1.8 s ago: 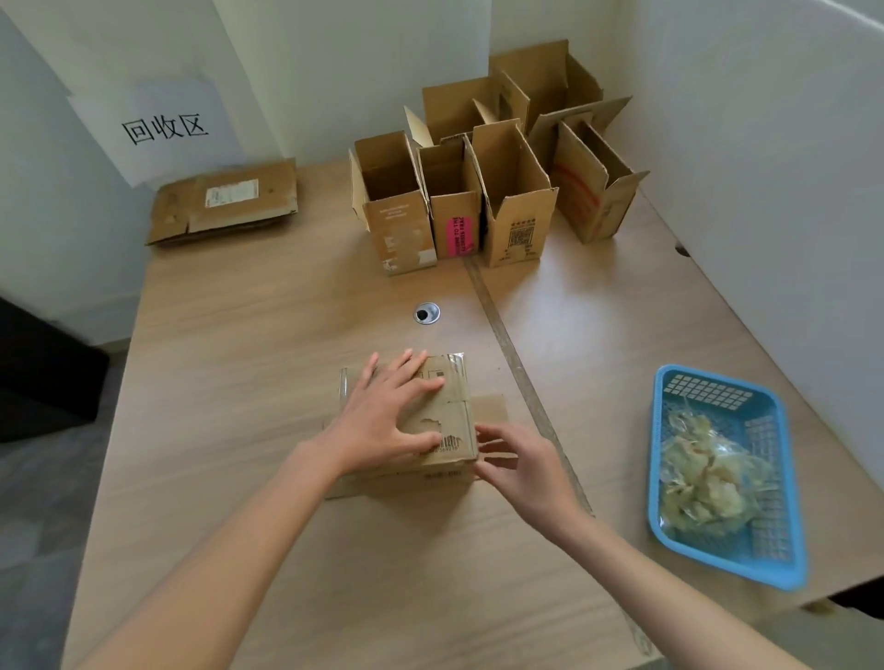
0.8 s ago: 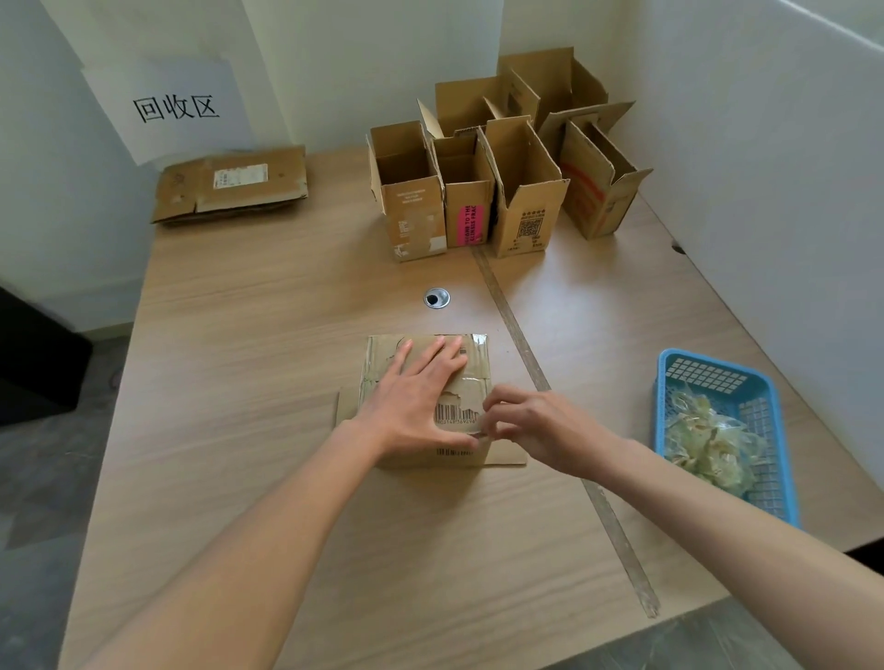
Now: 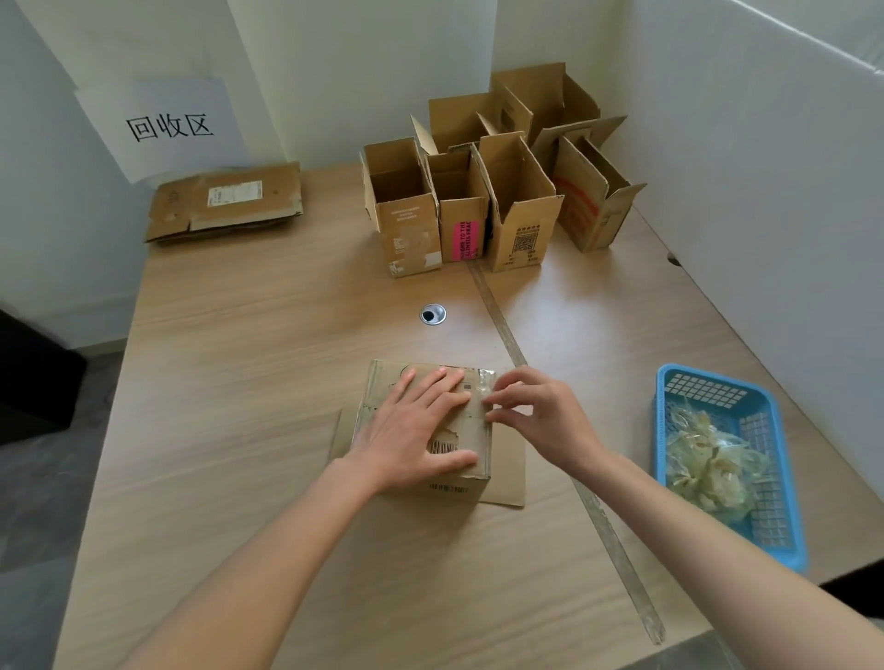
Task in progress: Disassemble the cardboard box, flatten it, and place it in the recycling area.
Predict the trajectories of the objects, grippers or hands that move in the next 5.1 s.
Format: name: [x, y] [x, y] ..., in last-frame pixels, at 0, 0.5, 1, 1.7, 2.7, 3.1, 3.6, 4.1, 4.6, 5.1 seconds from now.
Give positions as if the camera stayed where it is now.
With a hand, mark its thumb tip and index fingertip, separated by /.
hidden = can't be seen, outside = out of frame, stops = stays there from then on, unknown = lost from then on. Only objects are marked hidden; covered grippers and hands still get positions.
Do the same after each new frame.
brown cardboard box with barcodes: [428, 431] [433, 433] [417, 423] [404, 414] [402, 417] [402, 417] [398, 412] stops
strip of clear packing tape: [490, 390] [495, 380] [471, 375] [471, 401] [463, 426] [461, 427] [465, 416] [453, 410] [457, 421] [440, 418]
left hand: [478, 452]/[470, 391] [472, 447]/[462, 404] [467, 443]/[437, 369] [436, 449]/[428, 368] [447, 453]/[428, 366] [442, 457]/[430, 367] [433, 461]/[432, 370] [427, 458]/[434, 371] stops
right hand: [494, 415]/[490, 402] [512, 373]/[495, 340] [473, 401]/[469, 400] [456, 415]/[477, 419] [439, 432]/[452, 432] [434, 450]/[456, 426] [432, 440]/[457, 417] [448, 410]/[456, 410] [446, 424]/[465, 417] [444, 421]/[449, 422]

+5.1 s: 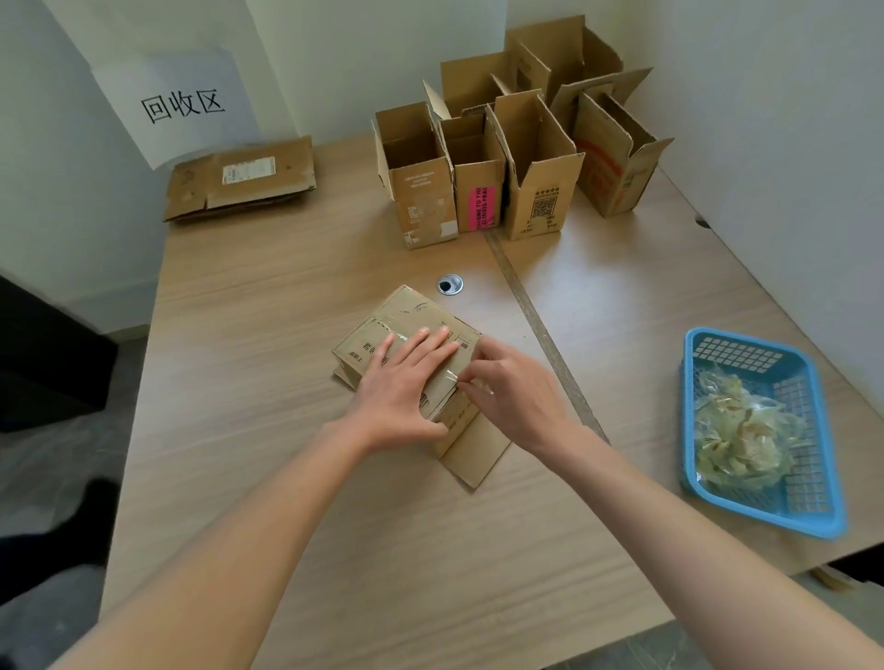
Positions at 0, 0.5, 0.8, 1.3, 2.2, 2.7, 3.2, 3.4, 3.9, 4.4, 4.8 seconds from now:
brown cardboard box with barcodes: [417, 373] [418, 370] [419, 369] [417, 366] [444, 361] [460, 363] [452, 355] [457, 355] [448, 355] stops
strip of clear packing tape: [460, 380] [492, 352] [477, 365] [447, 361] [459, 343] [548, 252] [568, 229] [675, 152] [498, 318] [492, 326] [494, 343]
left hand: [444, 425]/[456, 339] [440, 427]/[454, 339] [446, 424]/[446, 324] [447, 421]/[443, 324] [409, 384]/[452, 356] [448, 377]/[451, 322] [495, 375]/[457, 307] [488, 375]/[463, 304] [471, 379]/[461, 309] [460, 381]/[459, 311] [459, 380]/[461, 312]
right hand: [464, 383]/[469, 384] [526, 319]/[528, 324] [467, 384]/[474, 360] [489, 396]/[471, 385] [470, 353]/[471, 358] [577, 228]/[570, 231] [591, 219]/[580, 208] [654, 176]/[646, 148] [506, 326]/[480, 320] [502, 367]/[502, 351] [501, 374]/[494, 357]

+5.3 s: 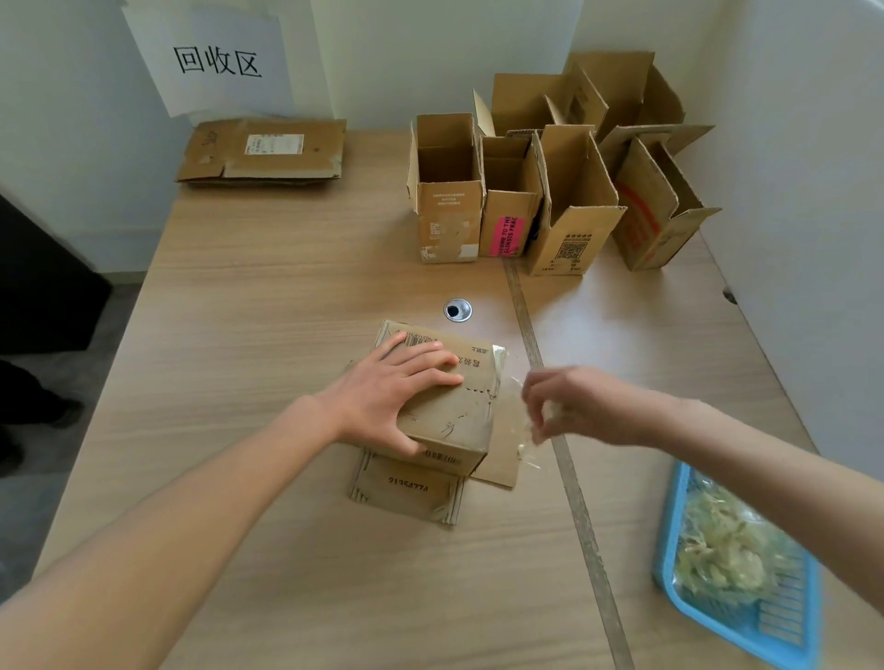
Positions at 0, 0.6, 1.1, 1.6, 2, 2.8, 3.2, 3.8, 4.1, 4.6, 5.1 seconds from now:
brown cardboard box with barcodes: [435, 412] [433, 415] [475, 409] [531, 416] [528, 420] [515, 418] [512, 408] [516, 407] [534, 314] [517, 357] [496, 415]
strip of clear packing tape: [528, 421] [510, 360] [684, 342] [720, 487] [752, 503] hidden hidden hidden hidden hidden hidden
blue plastic basket: [739, 553] [739, 553] [739, 553] [739, 553] [795, 559] [786, 526] stops
left hand: [424, 448]/[460, 375] [507, 422]/[474, 349] [543, 435]/[535, 366] [599, 435]/[590, 373] [591, 445]/[587, 379] [517, 358]/[473, 322] [512, 349]/[450, 335] [532, 364]/[483, 358] [468, 301]/[471, 295] [416, 382]/[455, 337] [485, 449]/[479, 419]
right hand: [534, 440]/[543, 427] [514, 369]/[515, 368] [689, 378]/[692, 389] [738, 539]/[728, 519] [745, 540]/[736, 538] [546, 409]/[572, 348] [583, 325]/[605, 314] [528, 364]/[617, 327] [606, 295]/[607, 229] [594, 416]/[572, 370] [557, 466]/[563, 412]

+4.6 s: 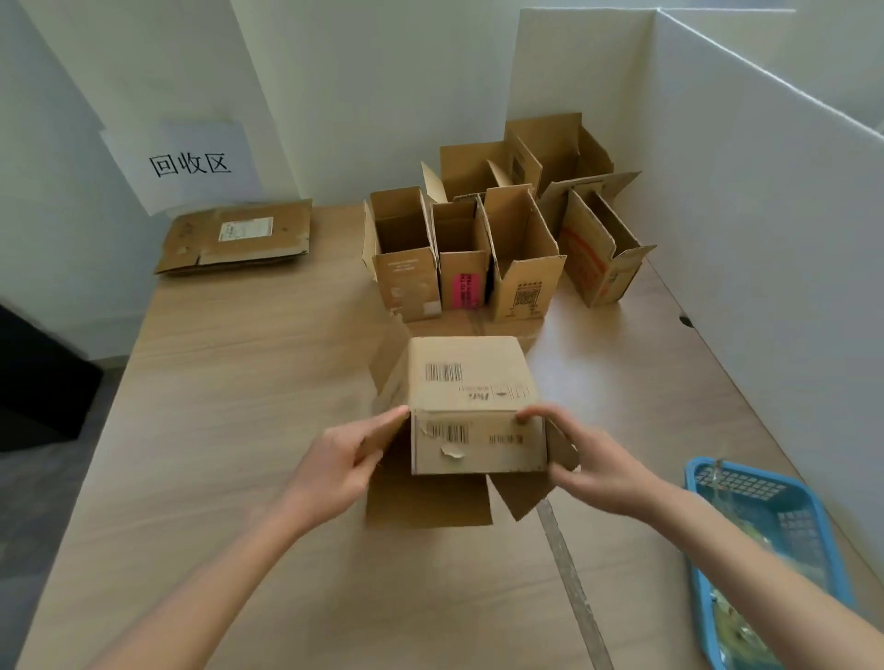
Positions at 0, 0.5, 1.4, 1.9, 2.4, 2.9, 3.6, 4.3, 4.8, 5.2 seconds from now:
brown cardboard box with barcodes: [467, 414] [468, 467] [471, 459] [462, 469] [232, 445] outside outside [205, 225] [233, 245] [234, 249]
left hand: [376, 449]/[406, 403] [457, 505]/[452, 474] [453, 473]/[413, 428] [444, 486]/[402, 427] [219, 481]/[149, 402] outside outside [189, 235]/[177, 202] [233, 238]/[231, 220] [233, 240]/[233, 223]
right hand: [547, 463]/[519, 421] [534, 513]/[534, 456] [499, 462]/[524, 422] [489, 470]/[512, 421] [266, 444]/[297, 369] outside [2, 277]/[54, 220] [218, 220]/[249, 193] [247, 220]/[276, 210] [253, 229]/[280, 215]

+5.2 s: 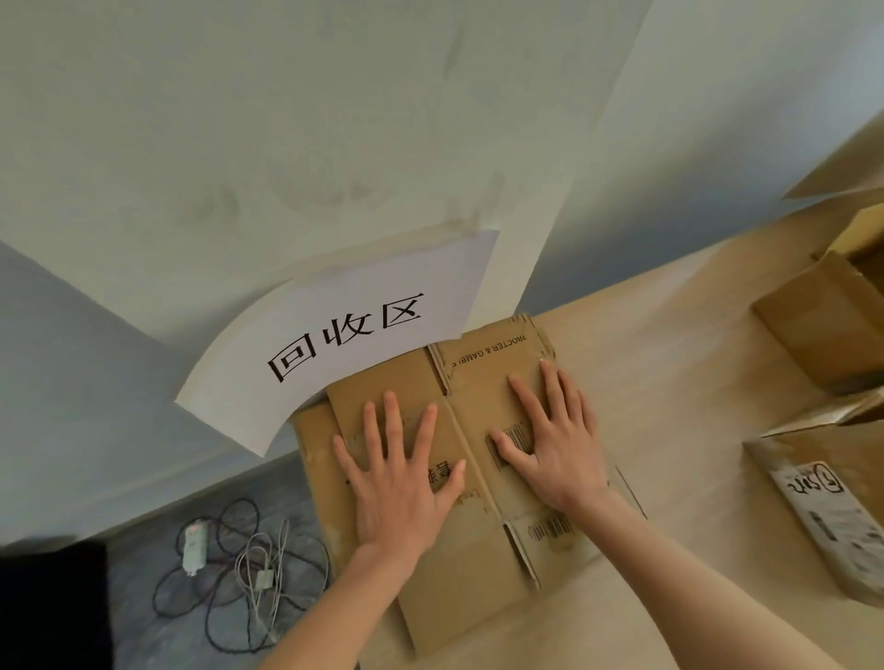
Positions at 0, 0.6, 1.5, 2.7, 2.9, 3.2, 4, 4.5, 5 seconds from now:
brown cardboard box with barcodes: [463, 477] [479, 465] stops
left hand: [459, 461]/[424, 406] [746, 613]/[681, 492] unknown
right hand: [495, 429]/[518, 374] [757, 615]/[790, 502] unknown

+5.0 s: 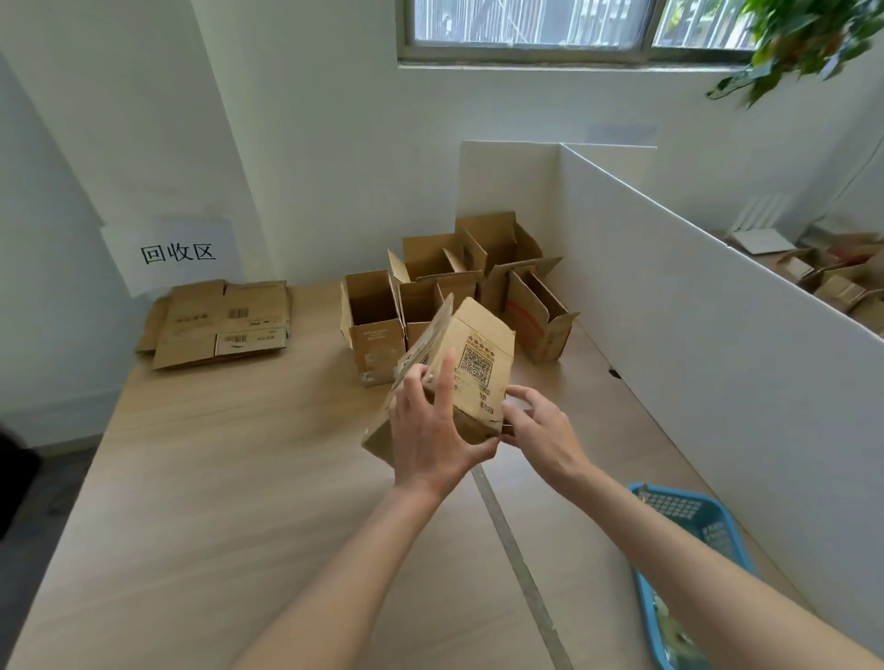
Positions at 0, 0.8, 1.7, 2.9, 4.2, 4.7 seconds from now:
narrow cardboard box with QR code: [449, 380] [452, 482] [480, 517] [484, 524] [476, 549] [468, 544]
strip of clear packing tape: hidden [502, 470] [502, 470] [566, 488] [552, 539] [557, 550]
left hand: [504, 435]/[444, 350] [458, 530]/[438, 427] [541, 538]/[510, 466] [539, 557]/[519, 477] [541, 581]/[525, 524] [513, 585]/[522, 503]
right hand: [505, 401]/[497, 387] [502, 535]/[503, 420] [552, 544]/[544, 517] [576, 487]/[571, 475] [543, 530]/[546, 530] [569, 532]/[553, 536]

